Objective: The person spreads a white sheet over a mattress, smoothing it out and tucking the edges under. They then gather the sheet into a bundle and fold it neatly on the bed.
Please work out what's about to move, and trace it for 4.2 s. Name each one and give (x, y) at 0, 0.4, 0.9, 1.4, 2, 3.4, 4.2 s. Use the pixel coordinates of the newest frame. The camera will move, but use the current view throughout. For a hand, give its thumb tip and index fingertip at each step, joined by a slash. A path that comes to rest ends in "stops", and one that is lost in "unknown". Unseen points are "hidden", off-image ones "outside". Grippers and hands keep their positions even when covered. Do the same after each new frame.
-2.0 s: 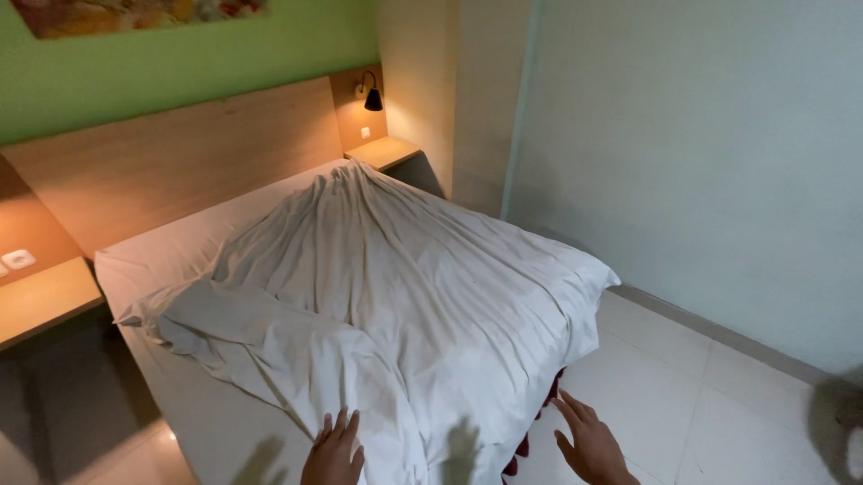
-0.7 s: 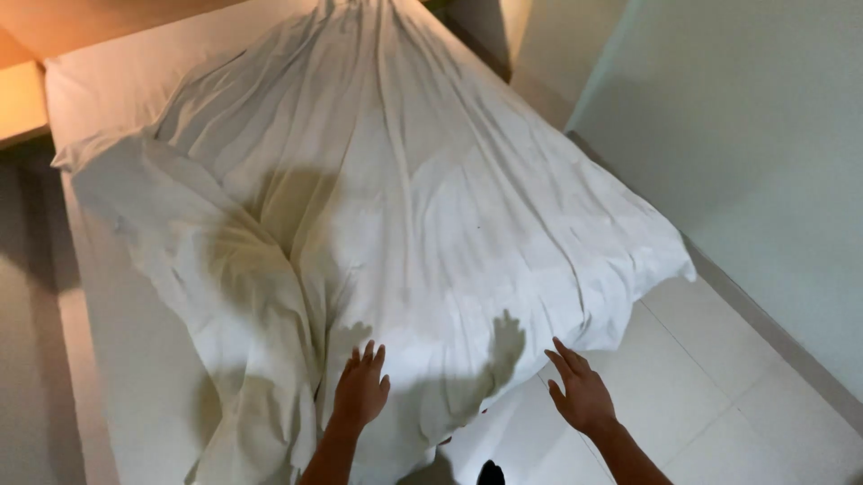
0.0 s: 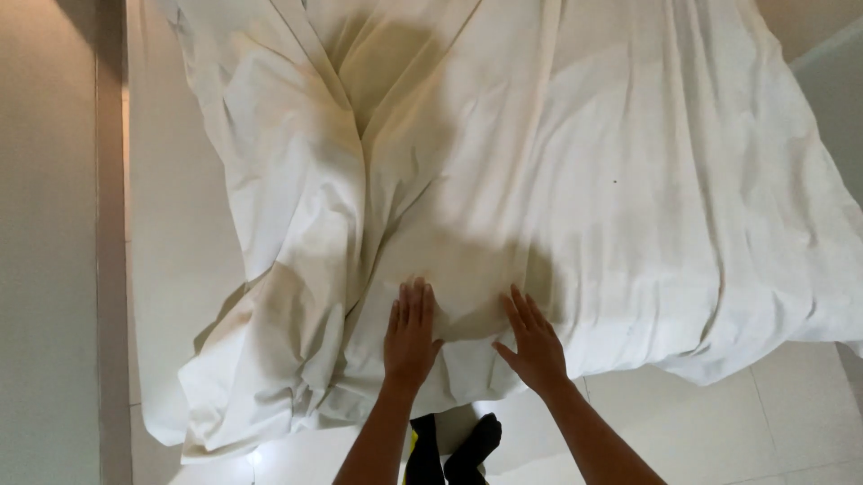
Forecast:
white sheet (duvet cover): (485, 202) (470, 206) (445, 166) (444, 183) (448, 194) (478, 158) (485, 152)
left hand: (441, 342)/(424, 285) (434, 305)/(435, 293) (385, 207)/(380, 193) (445, 343)/(434, 293) (482, 375)/(491, 342) (452, 189)/(457, 162) (531, 361)/(527, 326)
right hand: (494, 344)/(504, 290) (504, 308)/(493, 282) (452, 191)/(448, 160) (488, 328)/(506, 286) (530, 348)/(527, 336) (598, 327)/(602, 310) (616, 375)/(624, 348)

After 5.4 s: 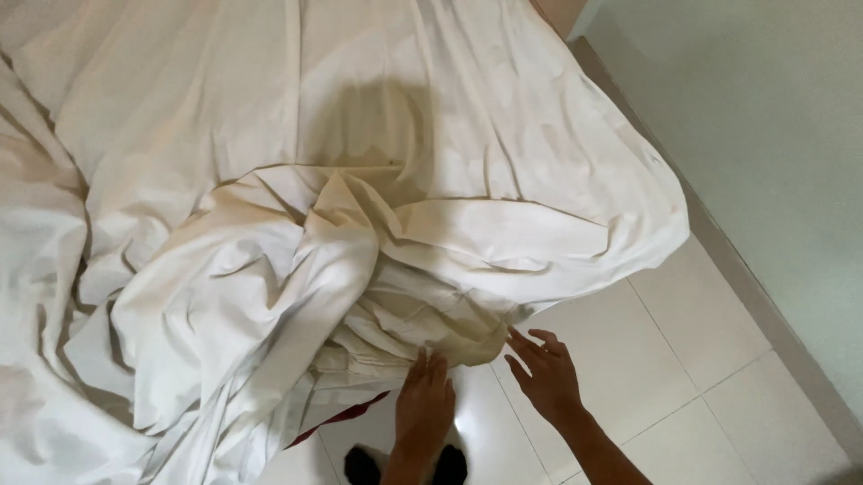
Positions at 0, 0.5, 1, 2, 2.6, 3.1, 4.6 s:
white sheet (duvet cover): (297, 209) (343, 192) (387, 184) (413, 162) (440, 160) (306, 203) (306, 203)
cream quilted duvet: (411, 330) (410, 340) (410, 340) (449, 308) (487, 286) (494, 281) (492, 251)
left hand: (448, 383)/(441, 356) (517, 323)/(510, 293) (514, 259)/(512, 256) (560, 279)/(553, 252) (559, 305)/(568, 285) (579, 334)/(574, 313) (375, 354)/(373, 321)
right hand: (508, 360)/(508, 336) (558, 336)/(571, 302) (572, 310)/(601, 259) (609, 261)/(613, 230) (665, 290)/(655, 272) (663, 306)/(659, 281) (427, 339)/(419, 303)

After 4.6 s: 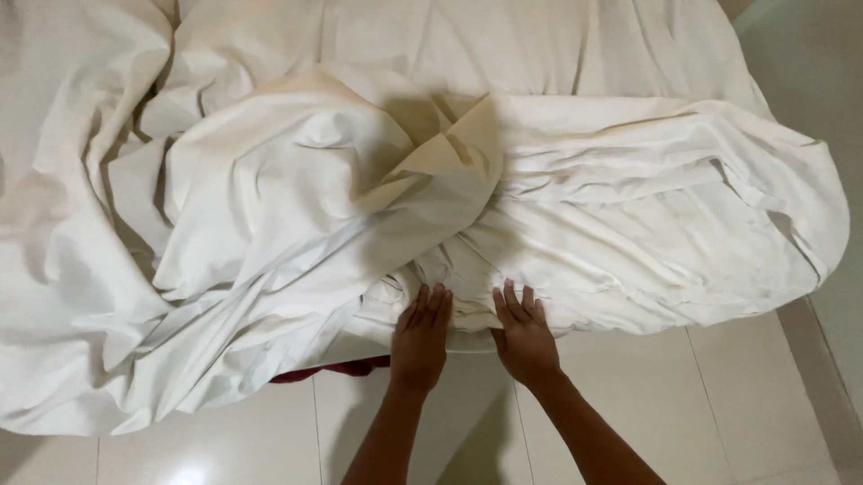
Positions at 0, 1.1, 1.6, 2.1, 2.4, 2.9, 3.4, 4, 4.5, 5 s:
white sheet (duvet cover): (364, 175) (364, 175) (364, 175) (319, 161) (305, 158) (316, 164) (332, 169) (318, 168) (321, 163) (318, 176)
cream quilted duvet: (607, 263) (581, 311) (569, 339) (487, 419) stops
left hand: (438, 332)/(447, 297) (448, 307)/(455, 293) (365, 293)/(344, 264) (295, 230)/(292, 214) (268, 227)/(264, 213) (281, 268)/(264, 235) (286, 264)/(274, 234) (271, 266)/(254, 238) (273, 260)/(269, 241) (302, 279)/(286, 242)
right hand: (493, 337)/(497, 295) (503, 289)/(505, 256) (491, 301)/(513, 259) (398, 306)/(412, 259) (366, 291)/(364, 259) (403, 304)/(389, 282) (426, 341)/(419, 318) (324, 279)/(324, 258) (355, 341)/(347, 329) (308, 302)/(303, 270)

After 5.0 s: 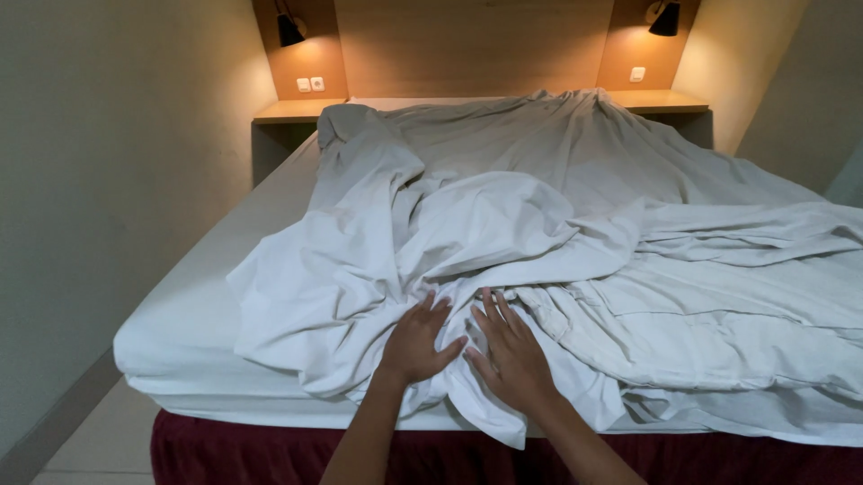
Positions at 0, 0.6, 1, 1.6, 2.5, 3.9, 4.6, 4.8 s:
white sheet (duvet cover): (499, 229) (498, 229) (490, 230) (493, 231) (467, 222) (454, 203) (469, 208) (468, 215)
left hand: (458, 342)/(449, 305) (414, 333)/(410, 312) (362, 262)/(353, 264) (373, 326)/(369, 295) (381, 289)/(358, 251) (362, 300)/(357, 257) (377, 332)/(374, 318) (402, 352)/(395, 317)
right hand: (470, 350)/(474, 308) (452, 349)/(457, 300) (450, 354)/(452, 305) (458, 353)/(455, 309) (409, 290)/(399, 256) (400, 256)/(392, 226) (392, 270)/(401, 231) (392, 270)/(400, 232)

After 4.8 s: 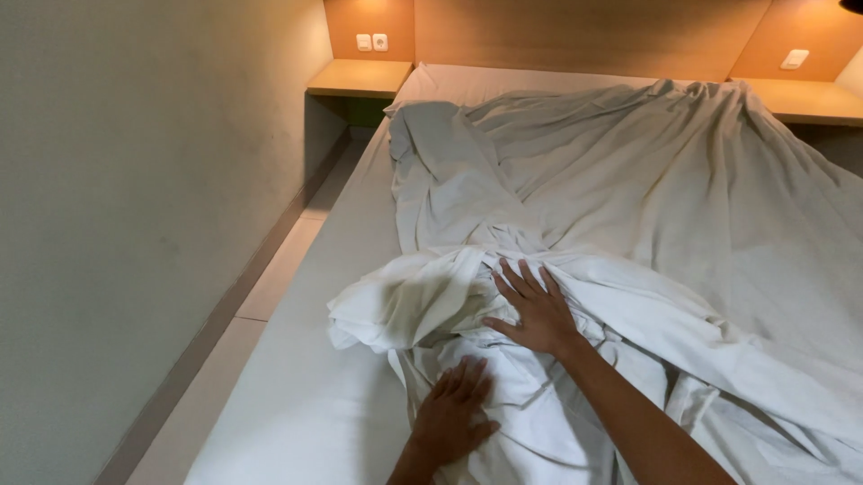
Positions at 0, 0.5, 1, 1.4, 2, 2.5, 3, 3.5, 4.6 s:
white sheet (duvet cover): (587, 263) (582, 267) (585, 273) (586, 276) (572, 273) (557, 284) (551, 281) (531, 280) (510, 282)
left hand: (497, 428)/(487, 379) (482, 457)/(485, 443) unknown
right hand: (486, 323)/(496, 272) (484, 317)/(496, 271) (485, 320)/(498, 274) (488, 321)/(501, 275) (491, 322)/(508, 273) (455, 363)/(459, 293) (438, 336)/(435, 284) (444, 338)/(436, 288) (438, 352)/(427, 287)

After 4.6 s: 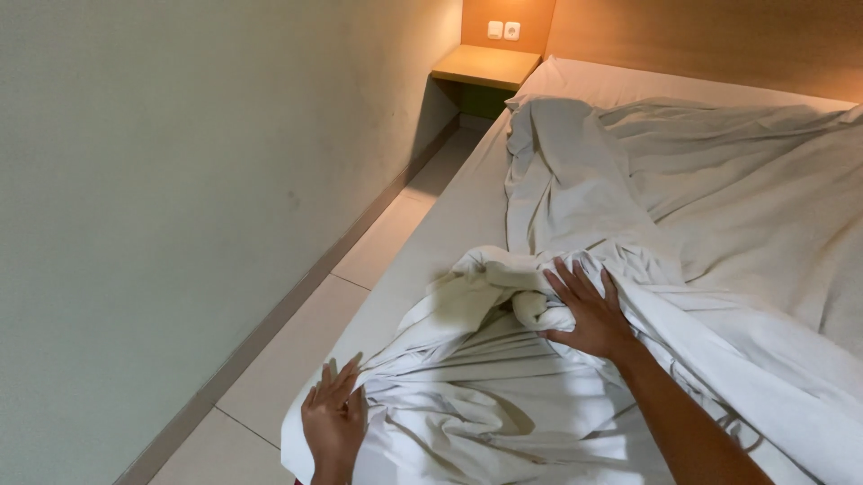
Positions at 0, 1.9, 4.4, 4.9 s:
white sheet (duvet cover): (647, 283) (691, 293) (756, 312) (740, 300)
left hand: (358, 385)/(359, 370) (585, 470)/(571, 420) unknown
right hand: (542, 335)/(545, 265) (549, 341)/(552, 285) (611, 368)/(620, 309) (619, 356)/(634, 300)

